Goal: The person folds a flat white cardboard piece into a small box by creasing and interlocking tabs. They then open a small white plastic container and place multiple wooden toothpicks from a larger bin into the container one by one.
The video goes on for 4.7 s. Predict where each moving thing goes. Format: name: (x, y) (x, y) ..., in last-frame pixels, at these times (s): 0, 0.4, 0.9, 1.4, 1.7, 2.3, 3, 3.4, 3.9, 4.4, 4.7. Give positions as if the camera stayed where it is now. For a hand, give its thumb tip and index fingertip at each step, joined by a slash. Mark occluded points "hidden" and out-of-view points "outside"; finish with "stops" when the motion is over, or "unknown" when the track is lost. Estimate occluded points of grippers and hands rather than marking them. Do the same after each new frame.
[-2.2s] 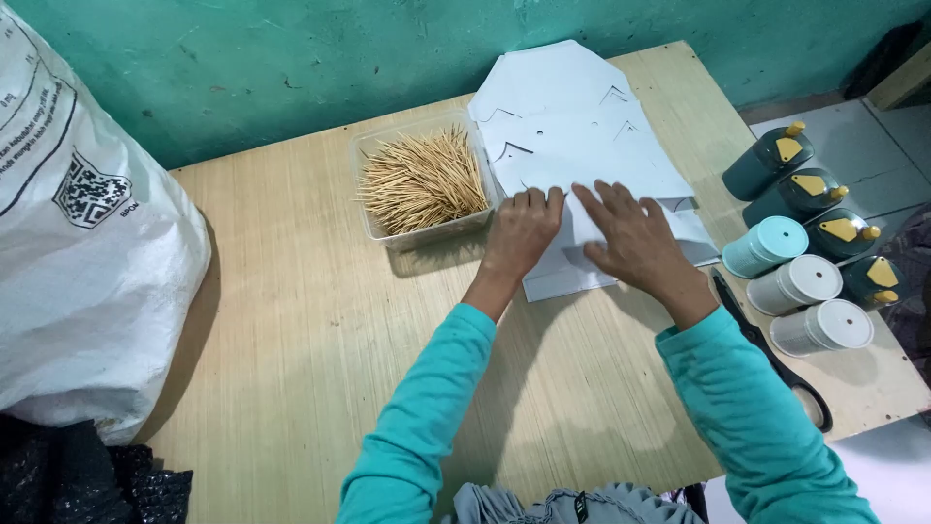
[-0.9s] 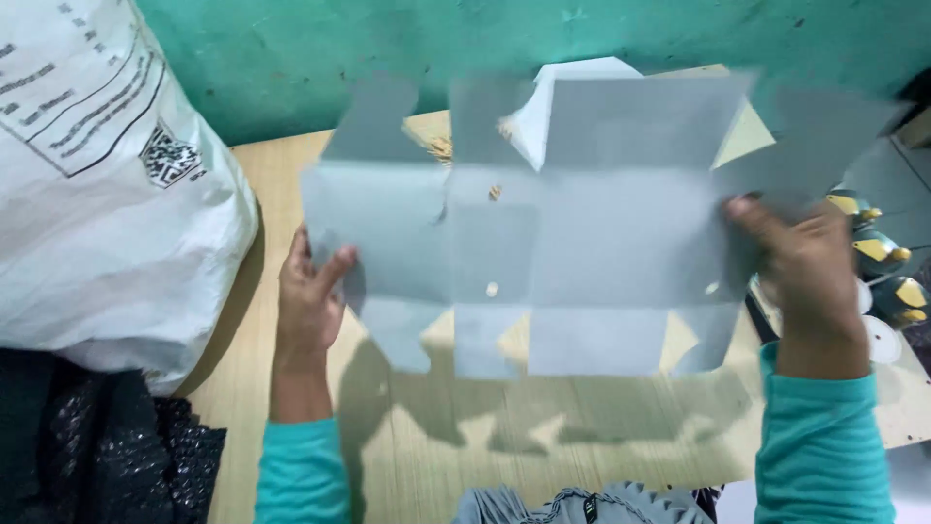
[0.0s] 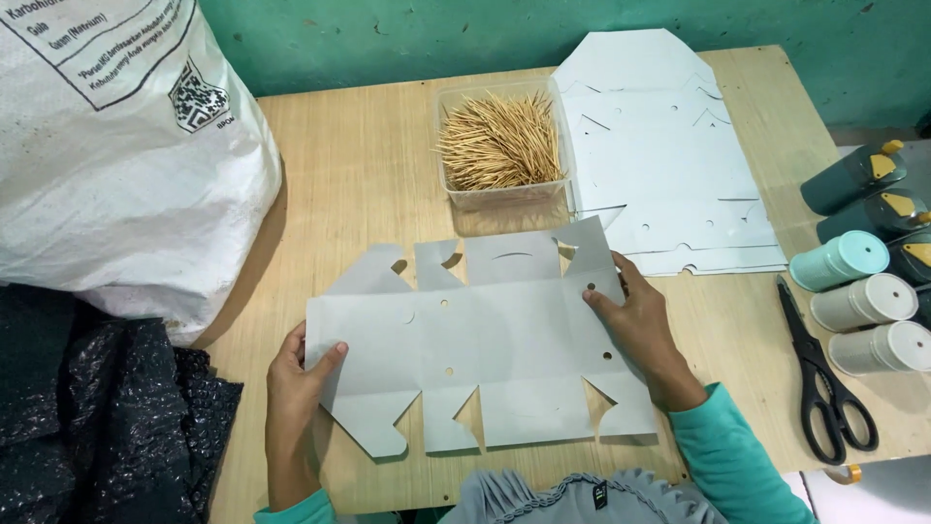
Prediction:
left hand: (343, 346)/(318, 320) (456, 371)/(448, 324) (509, 464)/(529, 372) (522, 423)/(525, 387) (519, 403)/(521, 386) (519, 387)/(519, 384) (525, 392)/(519, 393) (526, 389)/(519, 392) (527, 386)/(524, 389) (526, 389)/(531, 386) (517, 374)/(525, 377)
right hand: (588, 291)/(606, 252) (578, 294)/(617, 242) (585, 288)/(609, 254) (551, 378)/(548, 350) (559, 385)/(552, 356) (610, 430)/(603, 407) (615, 386)/(601, 384) (609, 381)/(597, 382) (588, 382)/(581, 386) (571, 392)/(570, 388) (586, 399)/(583, 388)

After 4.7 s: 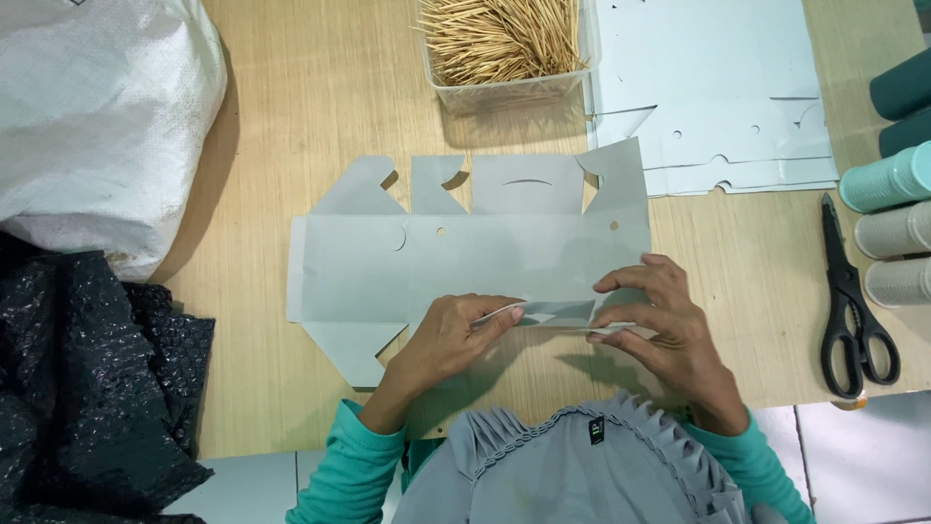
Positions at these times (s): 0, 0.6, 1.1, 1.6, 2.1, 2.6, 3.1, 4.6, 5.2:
white-grey cardboard folding box: (471, 262) (461, 266) (458, 266) (454, 266) (453, 267) (455, 266) (456, 265) (461, 250) (464, 249)
left hand: (518, 312)/(526, 313) (515, 303)/(526, 309) (519, 315)/(526, 316) (514, 309)/(529, 285) (475, 388)/(460, 307) (408, 384)/(418, 349) (443, 342)/(440, 343) (507, 316)/(511, 320) (500, 312)/(507, 316)
right hand: (594, 337)/(592, 325) (574, 334)/(563, 328) (574, 299)/(567, 294) (525, 318)/(533, 282) (522, 308)/(548, 298) (528, 322)/(544, 303) (545, 307)/(548, 303) (536, 318)/(535, 309) (526, 326)/(530, 317)

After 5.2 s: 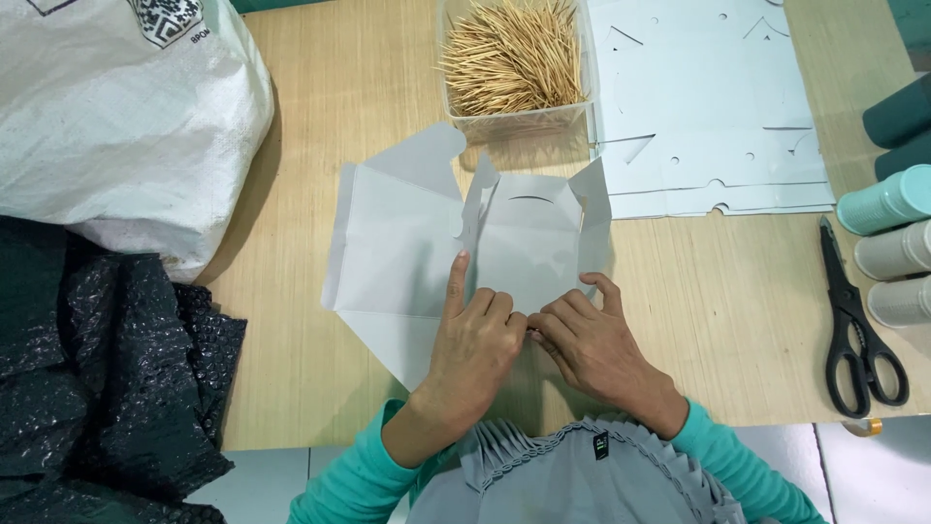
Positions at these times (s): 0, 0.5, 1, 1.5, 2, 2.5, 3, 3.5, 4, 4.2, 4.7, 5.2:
white-grey cardboard folding box: (473, 259) (483, 246) (498, 247) (545, 262) (566, 266) (566, 259) (563, 257) (564, 247) (553, 239) (550, 240) (543, 245) (541, 245)
left hand: (505, 319)/(511, 322) (481, 328)/(482, 339) (431, 290)/(426, 308) (463, 236)/(448, 245) (493, 189)/(496, 205) (556, 389)/(532, 344) (524, 370)/(525, 367) (524, 318)/(517, 320) (533, 303)/(511, 320) (540, 300)/(522, 316) (543, 287)/(524, 316) (509, 355)/(509, 324)
right hand: (529, 332)/(533, 325) (574, 334)/(577, 317) (641, 295)/(634, 281) (626, 325)/(593, 304) (632, 372)/(596, 329) (619, 356)/(588, 324) (639, 330)/(611, 313) (644, 319)/(619, 306) (580, 305)/(569, 293) (562, 301)/(541, 281) (540, 313)/(518, 289) (533, 315)/(531, 303)

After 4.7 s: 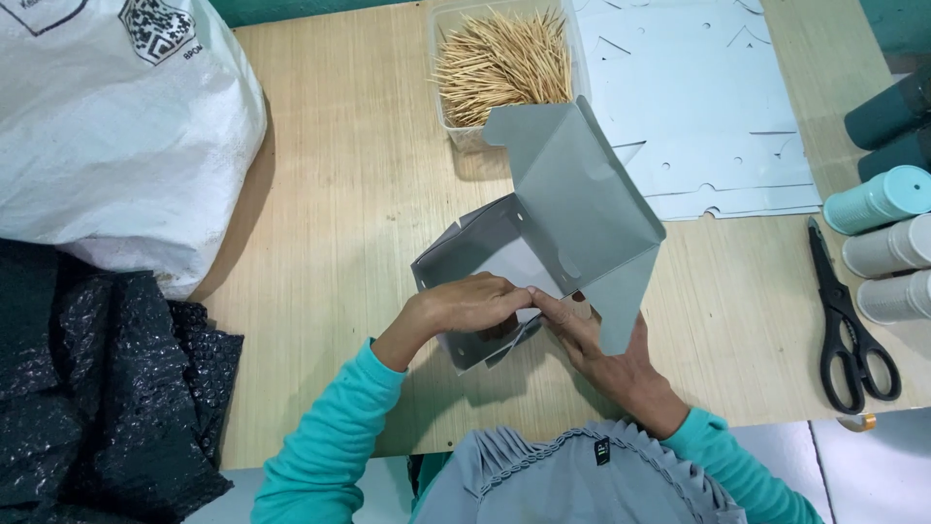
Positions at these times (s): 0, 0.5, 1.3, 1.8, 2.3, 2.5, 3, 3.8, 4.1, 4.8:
left hand: (543, 292)/(524, 322) (512, 361)/(510, 330) (441, 383)/(444, 368) (480, 335)/(480, 331) (494, 317)/(506, 304) (499, 318)/(510, 304) (506, 325)/(514, 302) (478, 258)/(468, 239) (484, 303)/(469, 252) (485, 291)/(483, 252)
right hand: (541, 318)/(518, 295) (534, 320)/(532, 309) (589, 316)/(529, 313) (545, 318)/(526, 301) (528, 314)/(524, 294) (527, 320)/(514, 287) (538, 326)/(519, 294) (594, 291)/(584, 246) (591, 287)/(592, 235) (626, 273)/(611, 234)

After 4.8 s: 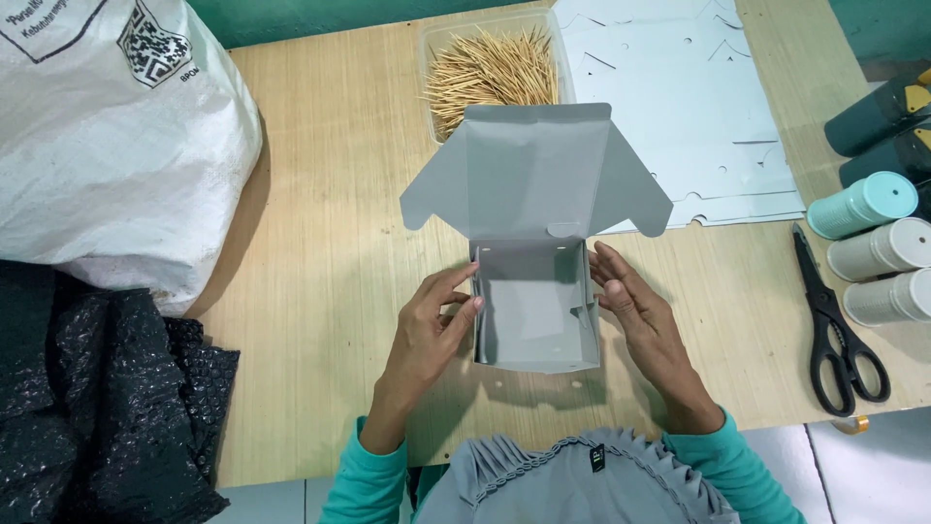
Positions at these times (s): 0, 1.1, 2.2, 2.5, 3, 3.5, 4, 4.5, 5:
white-grey cardboard folding box: (532, 256) (524, 257) (528, 255) (523, 255) (527, 257) (515, 256) (386, 227) (302, 204) (301, 203)
left hand: (480, 301)/(477, 263) (474, 309)/(472, 269) (465, 319)/(450, 257) (456, 316)/(437, 265) (461, 317)/(452, 271) (452, 308)/(446, 277) (341, 272)/(351, 251) (279, 237)/(284, 225) (277, 233)/(277, 215)
right hand: (616, 281)/(601, 243) (587, 298)/(572, 270) (594, 298)/(601, 255) (591, 296)/(598, 255) (587, 295)/(594, 254) (579, 287)/(586, 252) (467, 250)/(465, 212) (392, 221)/(395, 188) (389, 222)/(398, 188)

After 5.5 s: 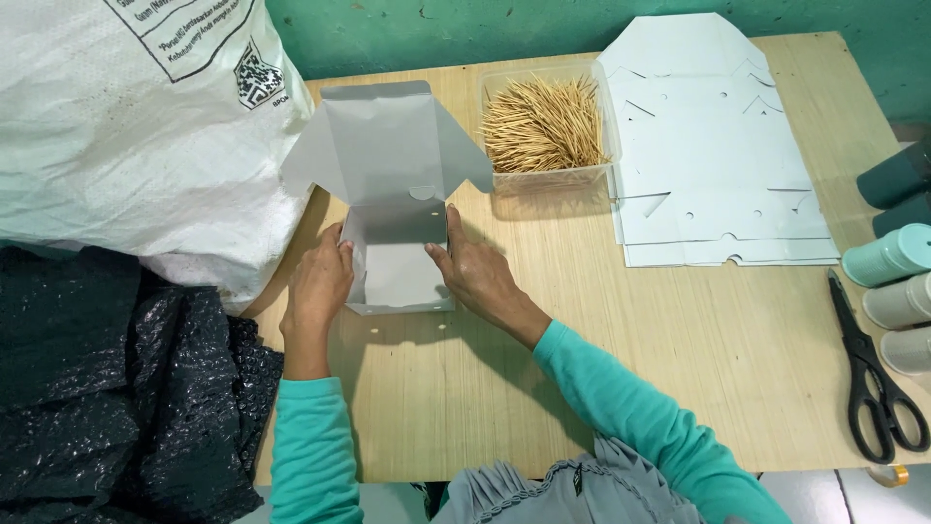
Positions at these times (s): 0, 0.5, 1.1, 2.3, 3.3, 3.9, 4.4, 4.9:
small white plastic container: (909, 349) (909, 349) (909, 349) (603, 296) (564, 323) (576, 321) stops
round white container lid: outside outside outside (608, 286) (578, 312) (621, 305) stops
left hand: (344, 243)/(338, 231) (358, 256)/(325, 214) (643, 303)/(652, 295) (617, 313)/(596, 262) (580, 338)/(559, 298) (592, 339)/(572, 291) (555, 296)/(555, 256) (529, 204)/(533, 167)
right hand: (431, 244)/(450, 210) (454, 247)/(472, 216) (689, 312)/(689, 288) (594, 313)/(605, 250) (569, 339)/(558, 290) (609, 326)/(605, 278) (618, 294)/(621, 253) (604, 198)/(601, 159)

